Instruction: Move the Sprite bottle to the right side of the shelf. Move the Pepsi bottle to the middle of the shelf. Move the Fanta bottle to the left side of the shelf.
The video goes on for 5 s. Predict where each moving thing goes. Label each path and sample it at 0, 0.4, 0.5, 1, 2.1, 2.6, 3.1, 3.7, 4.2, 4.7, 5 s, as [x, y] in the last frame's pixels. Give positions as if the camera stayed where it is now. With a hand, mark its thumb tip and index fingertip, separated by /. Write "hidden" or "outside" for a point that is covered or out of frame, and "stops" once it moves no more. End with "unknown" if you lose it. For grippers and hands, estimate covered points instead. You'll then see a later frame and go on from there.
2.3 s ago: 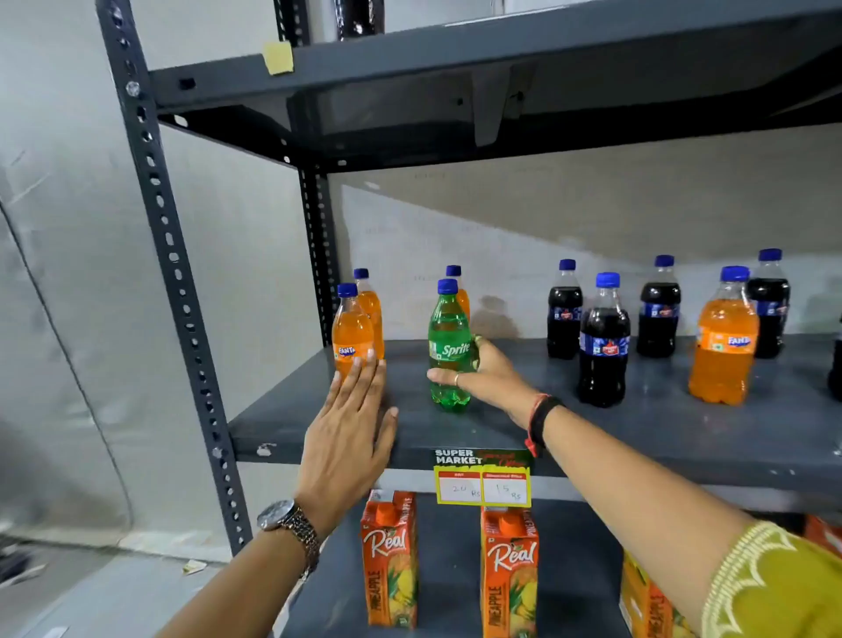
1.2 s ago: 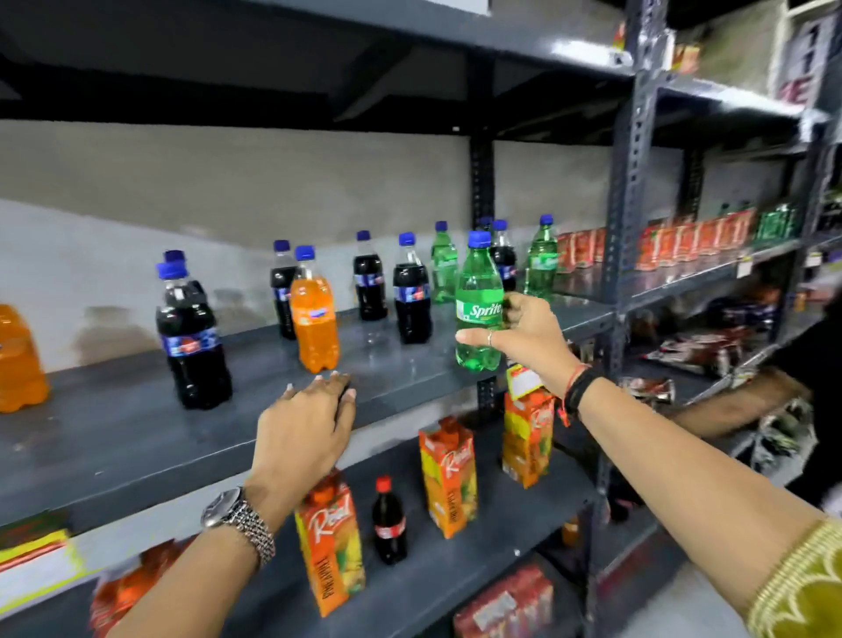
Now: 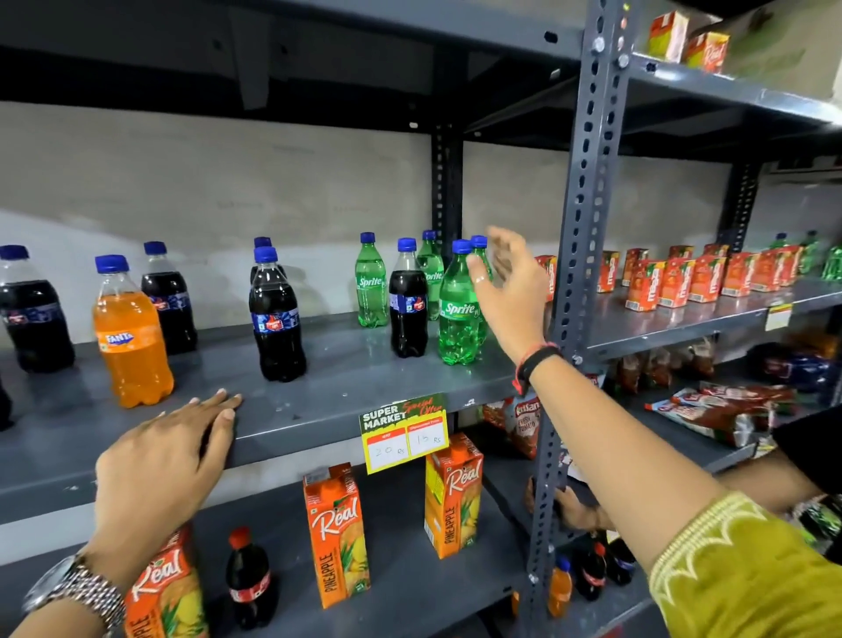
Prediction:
dark cola bottle with blue cap: [408, 304] [408, 304] [402, 305] [238, 341] [181, 339] stops
orange Fanta bottle: [130, 339] [130, 339] [130, 339] [130, 339] [125, 342] outside outside outside outside outside outside
left hand: [228, 420]/[231, 412] [224, 425]/[220, 415] [219, 433]/[215, 412] outside/[3, 449] outside outside outside outside outside outside outside
right hand: [461, 256]/[477, 229] [403, 255]/[402, 243] [400, 257]/[395, 243] [232, 270]/[234, 250] [96, 280]/[103, 269] outside outside outside outside outside outside

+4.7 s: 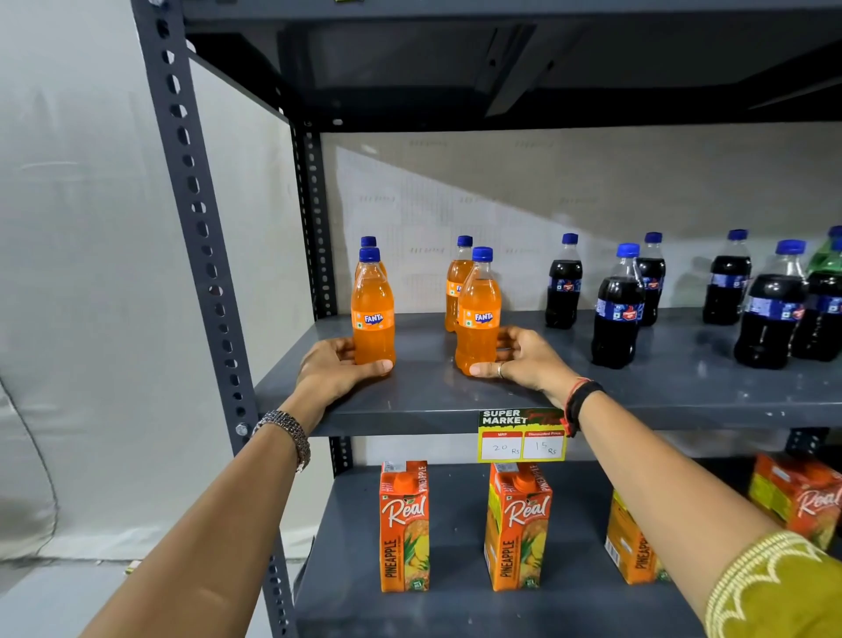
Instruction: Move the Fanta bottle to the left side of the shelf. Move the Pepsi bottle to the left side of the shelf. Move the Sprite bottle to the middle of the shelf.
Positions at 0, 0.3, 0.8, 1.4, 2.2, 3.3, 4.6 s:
dark cola bottle with blue cap: [772, 310] [772, 310] [772, 310] [772, 310] [726, 309] [736, 308] [750, 310]
dark cola bottle with blue cap: [618, 312] [618, 312] [618, 312] [618, 312] [611, 312] [623, 310] [683, 309]
left hand: [395, 364]/[359, 343] [395, 363]/[358, 343] [368, 363]/[336, 322] [622, 338]/[588, 308] [638, 356]/[599, 333] [641, 338]/[596, 308] outside/[791, 324]
right hand: [469, 369]/[485, 336] [469, 369]/[487, 335] [553, 356]/[553, 329] [821, 324]/outside [722, 351]/[727, 324] [772, 316]/[768, 306] outside

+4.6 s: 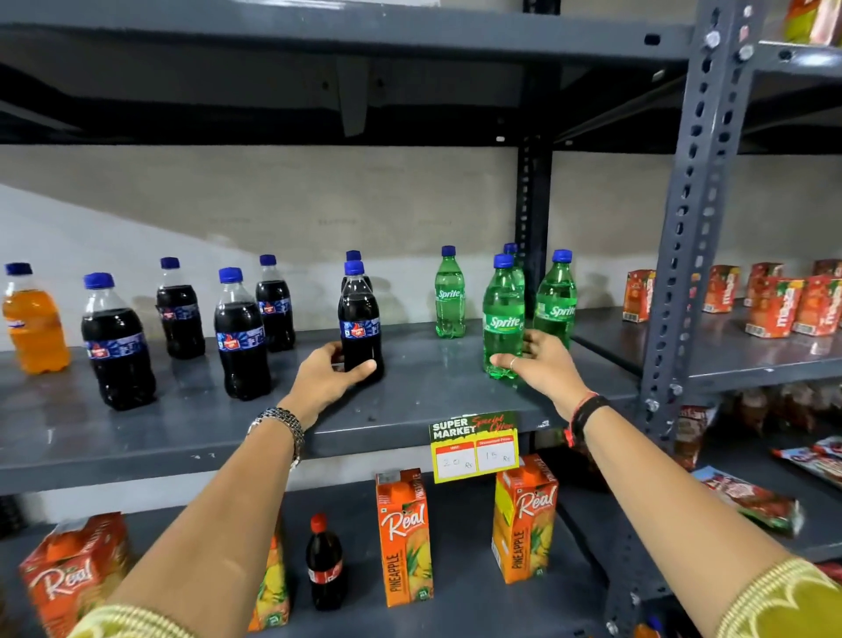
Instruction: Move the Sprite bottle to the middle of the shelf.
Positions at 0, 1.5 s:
green Sprite bottle: [503, 322] [468, 319]
left hand: [374, 364]/[354, 347] [359, 331]/[314, 298]
right hand: [490, 359]/[511, 332] [478, 316]/[504, 291]

